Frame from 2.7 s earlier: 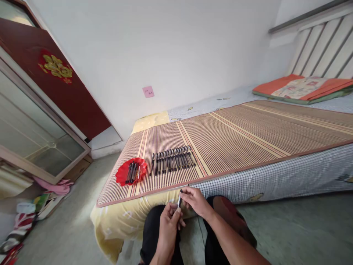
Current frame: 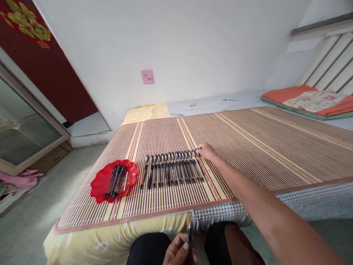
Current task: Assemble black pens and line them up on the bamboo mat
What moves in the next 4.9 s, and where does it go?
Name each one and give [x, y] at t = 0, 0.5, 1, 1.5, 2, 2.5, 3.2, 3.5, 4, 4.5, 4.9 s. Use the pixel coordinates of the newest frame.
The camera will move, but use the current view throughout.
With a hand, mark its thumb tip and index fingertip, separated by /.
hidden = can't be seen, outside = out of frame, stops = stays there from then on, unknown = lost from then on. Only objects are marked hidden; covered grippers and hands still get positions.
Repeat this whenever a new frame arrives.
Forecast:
black pen: hidden [188, 237] [185, 248] [188, 253] [190, 255] [189, 257] [189, 262] outside [183, 258] outside [181, 257]
pen refill with tip: hidden hidden hidden hidden hidden hidden [191, 235] [201, 235] [198, 258] [198, 258] [192, 263]
right hand: [195, 149]/[198, 150] [198, 147]/[197, 149] [182, 228]/[185, 229] [187, 232]/[186, 235] [189, 232]/[188, 236] [190, 233]/[186, 232] [191, 233]/[190, 229] [209, 213]/[206, 207] [199, 238]/[198, 232] [200, 247]/[195, 246] [192, 244]/[192, 246]

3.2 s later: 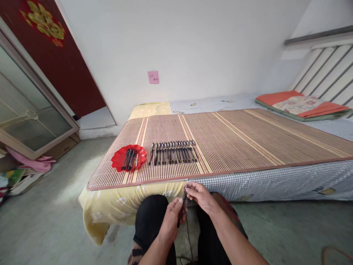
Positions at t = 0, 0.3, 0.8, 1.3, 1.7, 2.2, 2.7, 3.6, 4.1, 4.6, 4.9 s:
black pen: [183, 206] [182, 213] [179, 204] [182, 206] [178, 203] [182, 205] [203, 171] [200, 156] stops
pen refill with tip: [185, 192] [192, 191] [189, 202] [189, 201] [185, 205] [184, 206] [203, 170] [199, 155] stops
left hand: [184, 197]/[185, 207] [188, 201]/[187, 211] [190, 205]/[187, 206] [189, 205]/[190, 212] [188, 203]/[184, 208] [183, 200]/[190, 202] [181, 195]/[189, 202] [182, 196]/[190, 204] [184, 195]/[190, 203] stops
right hand: [185, 189]/[185, 190] [198, 176]/[197, 176] [190, 190]/[190, 190] [190, 194]/[187, 195] [185, 192]/[185, 197] [182, 191]/[184, 196] [198, 156]/[199, 158] [195, 148]/[198, 149] unknown

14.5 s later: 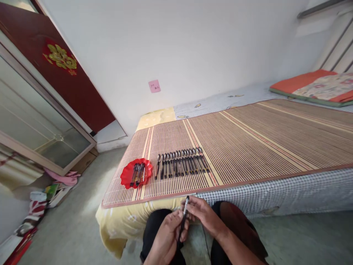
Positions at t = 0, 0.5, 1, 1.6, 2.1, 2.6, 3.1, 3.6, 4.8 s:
black pen: [183, 219] [186, 215] [184, 216] [187, 213] [187, 213] [187, 212] [187, 212] [187, 212] [181, 214]
pen cap: [186, 204] [192, 199] [216, 152] [205, 146] [205, 147] [204, 148] [204, 149] [205, 148] [201, 149]
left hand: [185, 210]/[188, 220] [189, 209]/[189, 217] [184, 216]/[186, 220] [186, 215]/[185, 218] [186, 215]/[186, 218] [186, 214]/[185, 217] [186, 213]/[185, 217] [186, 213]/[185, 217] [183, 210]/[183, 214]
right hand: [186, 205]/[182, 207] [190, 197]/[192, 203] [211, 154]/[212, 154] [201, 147]/[204, 147] [202, 148]/[203, 147] [201, 147]/[202, 147] [202, 148]/[203, 147] [201, 147]/[203, 147] [179, 196]/[184, 205]

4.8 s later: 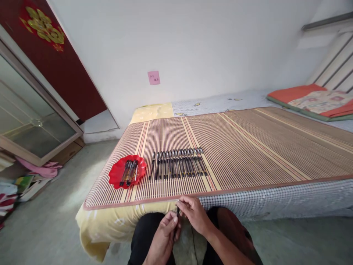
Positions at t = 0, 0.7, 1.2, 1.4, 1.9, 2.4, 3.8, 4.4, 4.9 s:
black pen: [176, 221] [175, 225] [175, 226] [175, 226] [176, 227] [176, 227] [180, 228] [211, 166] [207, 165]
pen refill with tip: hidden hidden hidden hidden [180, 207] [199, 189] [184, 228] [212, 166] [209, 165]
right hand: [175, 201]/[180, 211] [177, 203]/[173, 210] [178, 204]/[178, 207] [179, 203]/[178, 207] [181, 199]/[180, 201] [202, 179]/[201, 180] [181, 204]/[183, 205] [203, 153]/[206, 156] [203, 155]/[206, 158]

